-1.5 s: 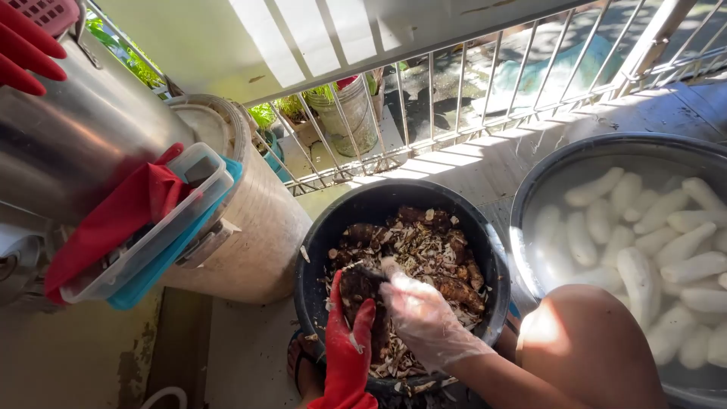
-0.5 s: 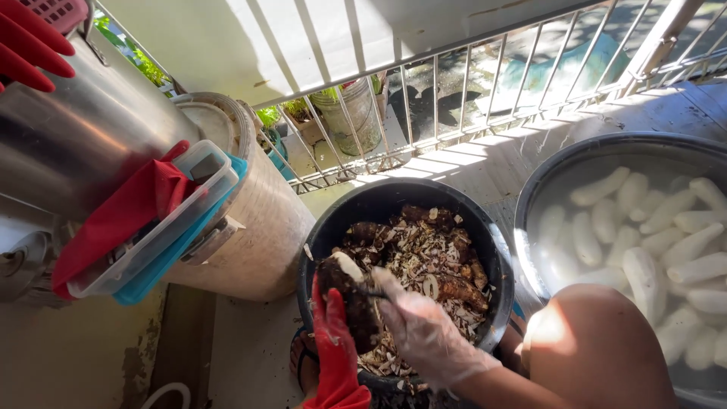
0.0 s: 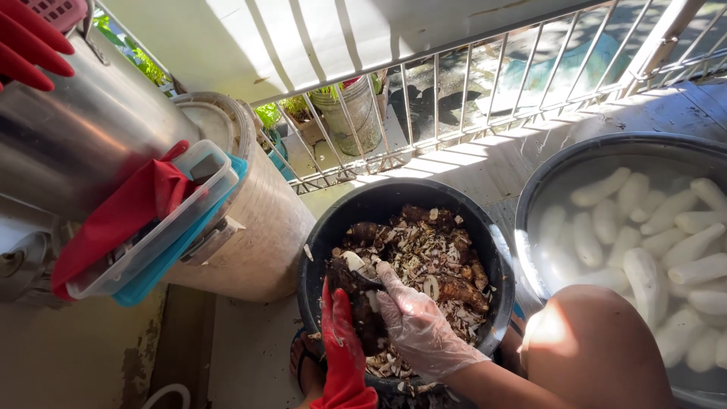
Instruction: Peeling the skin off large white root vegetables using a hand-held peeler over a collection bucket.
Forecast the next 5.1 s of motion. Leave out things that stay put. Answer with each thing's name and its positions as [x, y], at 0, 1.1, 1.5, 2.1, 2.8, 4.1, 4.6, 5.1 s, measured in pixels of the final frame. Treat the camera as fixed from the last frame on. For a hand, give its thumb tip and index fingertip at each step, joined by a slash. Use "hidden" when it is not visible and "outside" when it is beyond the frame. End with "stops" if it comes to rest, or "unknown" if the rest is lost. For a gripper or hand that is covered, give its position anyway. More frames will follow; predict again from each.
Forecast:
large taro root: [357, 300] [336, 295] [339, 293] [350, 304] [378, 316] [373, 308] [372, 304] [368, 295]
black hand-held peeler: [369, 281] [366, 330] [365, 314] [380, 304] [384, 279] [385, 285] [382, 281] [377, 277]
left hand: [332, 295]/[326, 274] [312, 303]/[306, 287] [304, 295]/[320, 274] [319, 298]/[349, 278] [394, 321]/[363, 276] [391, 332]/[370, 283] [394, 324]/[362, 280] [387, 324]/[359, 276]
right hand: [383, 297]/[377, 262] [380, 344]/[376, 298] [376, 318]/[369, 299] [386, 318]/[393, 292] [400, 290]/[398, 284] [398, 311]/[391, 303] [399, 290]/[389, 291] [386, 294]/[388, 280]

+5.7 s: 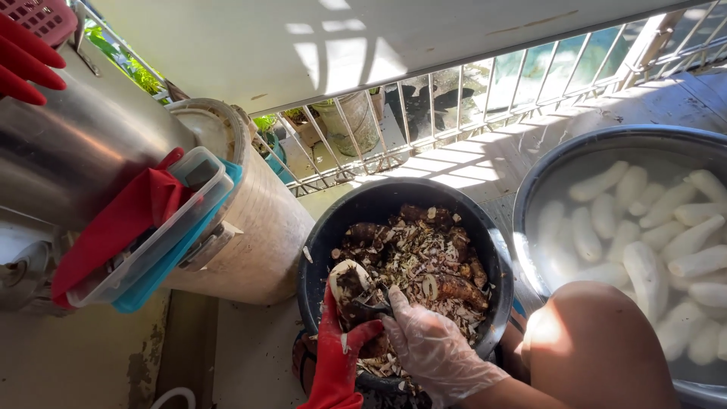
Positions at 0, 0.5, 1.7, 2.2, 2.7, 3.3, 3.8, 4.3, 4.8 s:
black hand-held peeler: [375, 308] [369, 318] [378, 313] [374, 320] [375, 312] [379, 273] [379, 276] [378, 281] [377, 295]
left hand: [379, 321]/[335, 275] [369, 314]/[325, 276] [343, 315]/[337, 292] [359, 316]/[338, 282] [363, 317]/[333, 281] [389, 324]/[346, 279] [395, 324]/[341, 279] [396, 313]/[342, 279] [358, 309]/[353, 286]
right hand: [387, 321]/[392, 286] [386, 332]/[392, 294] [389, 327]/[386, 292] [389, 332]/[386, 301] [388, 322]/[390, 293] [394, 297]/[394, 275] [387, 295]/[392, 266] [391, 301]/[398, 266] [391, 293]/[376, 287]

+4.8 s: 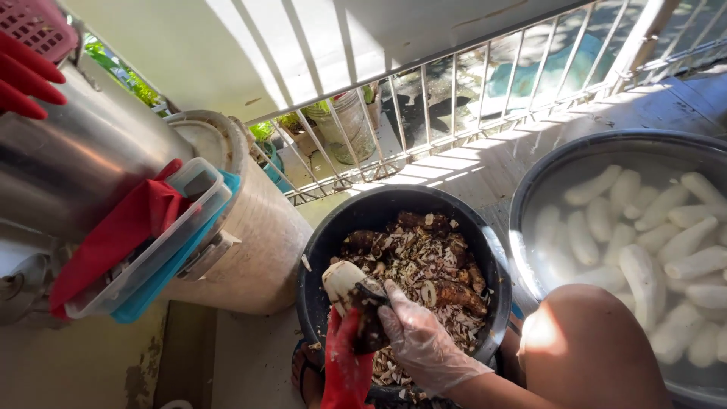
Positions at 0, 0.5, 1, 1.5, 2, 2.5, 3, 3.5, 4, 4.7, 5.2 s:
large taro root: [357, 304] [362, 308] [354, 301] [344, 299] [360, 312] [318, 306] [345, 312] [330, 307] [327, 311] [290, 292] [315, 267]
black hand-held peeler: [374, 297] [373, 280] [370, 290] [365, 317] [371, 301] [370, 318] [360, 300] [358, 312] [353, 299] [357, 306] [335, 239]
left hand: [355, 311]/[350, 288] [345, 311]/[345, 288] [347, 306]/[332, 278] [334, 306]/[322, 281] [342, 308]/[364, 300] [291, 314]/[312, 280] [335, 318]/[348, 298] [320, 307]/[319, 287] [315, 310]/[310, 293] [265, 297]/[280, 275] [284, 262]/[309, 244]
right hand: [387, 294]/[373, 289] [382, 298]/[388, 273] [382, 320]/[389, 277] [384, 341]/[382, 305] [382, 315]/[386, 286] [386, 338]/[379, 308] [372, 318]/[374, 281] [372, 334]/[373, 293] [369, 317]/[365, 277] [373, 323]/[367, 286] [344, 251]/[347, 258]

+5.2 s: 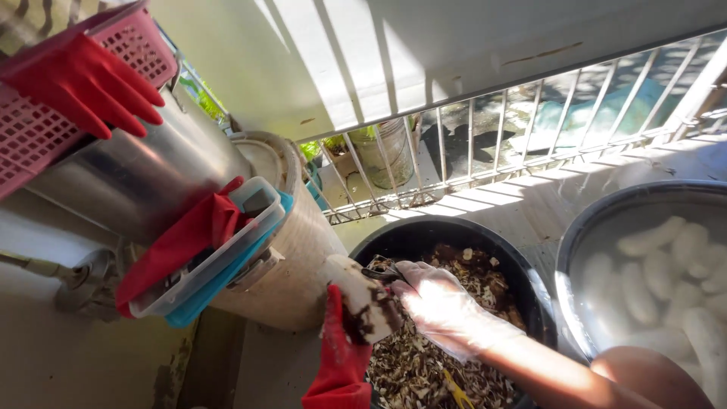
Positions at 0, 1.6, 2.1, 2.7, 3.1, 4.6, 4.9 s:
large taro root: [360, 299] [360, 299] [374, 305] [364, 297] [357, 292] [343, 303] [364, 302]
black hand-held peeler: [384, 274] [391, 304] [383, 285] [396, 303] [386, 304] [391, 332] [383, 303]
left hand: [333, 291]/[354, 274] [345, 292]/[340, 279] [358, 294]/[369, 276] [332, 292]/[364, 272] [335, 281]/[345, 268] [324, 284]/[339, 282] [351, 284]/[347, 273]
right hand: [393, 286]/[393, 293] [398, 307]/[397, 296] [397, 298]/[392, 277] [406, 311]/[383, 301] [404, 307]/[391, 313] [402, 339]/[398, 332] [413, 304]/[402, 301]

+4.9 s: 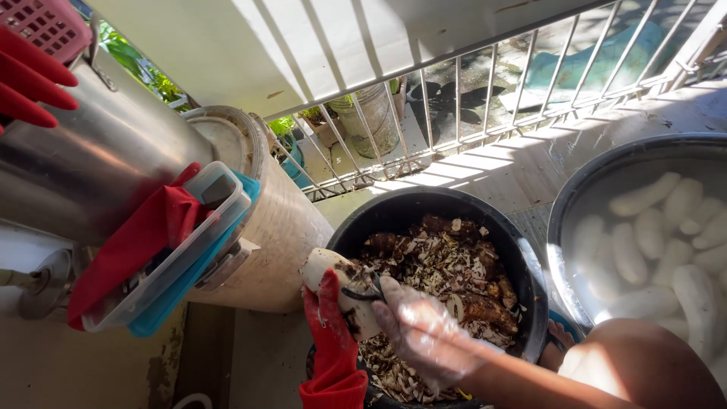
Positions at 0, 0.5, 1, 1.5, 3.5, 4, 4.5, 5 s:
large taro root: [344, 292] [338, 292] [335, 297] [352, 297] [316, 292] [322, 292] [336, 296] [346, 297]
black hand-held peeler: [365, 292] [360, 298] [359, 296] [363, 284] [371, 327] [374, 319] [369, 309] [367, 300]
left hand: [328, 276]/[325, 261] [320, 279]/[317, 269] [299, 286]/[337, 267] [322, 275]/[340, 260] [287, 278]/[287, 269] [289, 280]/[307, 268] [300, 278]/[339, 267] [320, 276]/[328, 266]
right hand: [398, 289]/[385, 289] [388, 294]/[374, 288] [369, 308]/[371, 280] [371, 302]/[377, 274] [384, 330]/[377, 318] [385, 328]/[389, 328] [376, 323]/[367, 314] [374, 320]/[370, 321]

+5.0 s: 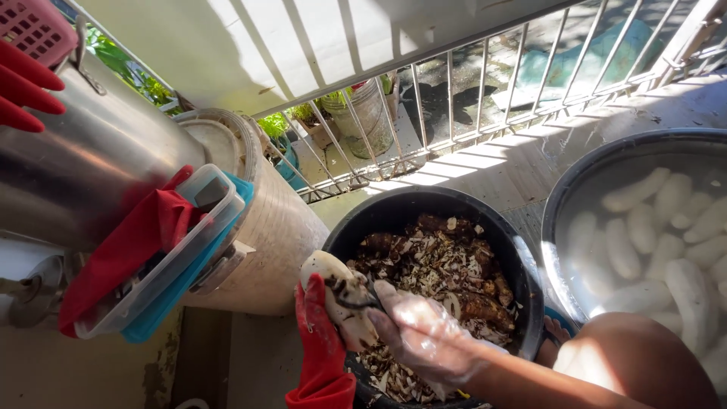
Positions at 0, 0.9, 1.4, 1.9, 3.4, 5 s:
large taro root: [340, 299] [317, 293] [345, 293] [316, 298] [302, 294] [327, 281]
black hand-held peeler: [360, 301] [385, 274] [360, 280] [358, 299] [377, 304] [366, 312]
left hand: [312, 278]/[322, 268] [284, 282]/[307, 269] [316, 276]/[322, 255] [285, 284]/[297, 267] [251, 293]/[304, 260] [303, 276]/[298, 261]
right hand: [367, 321]/[363, 322] [402, 304]/[393, 282] [367, 293]/[364, 275] [369, 310]/[368, 318] [389, 312]/[402, 344] [419, 323]/[389, 311]

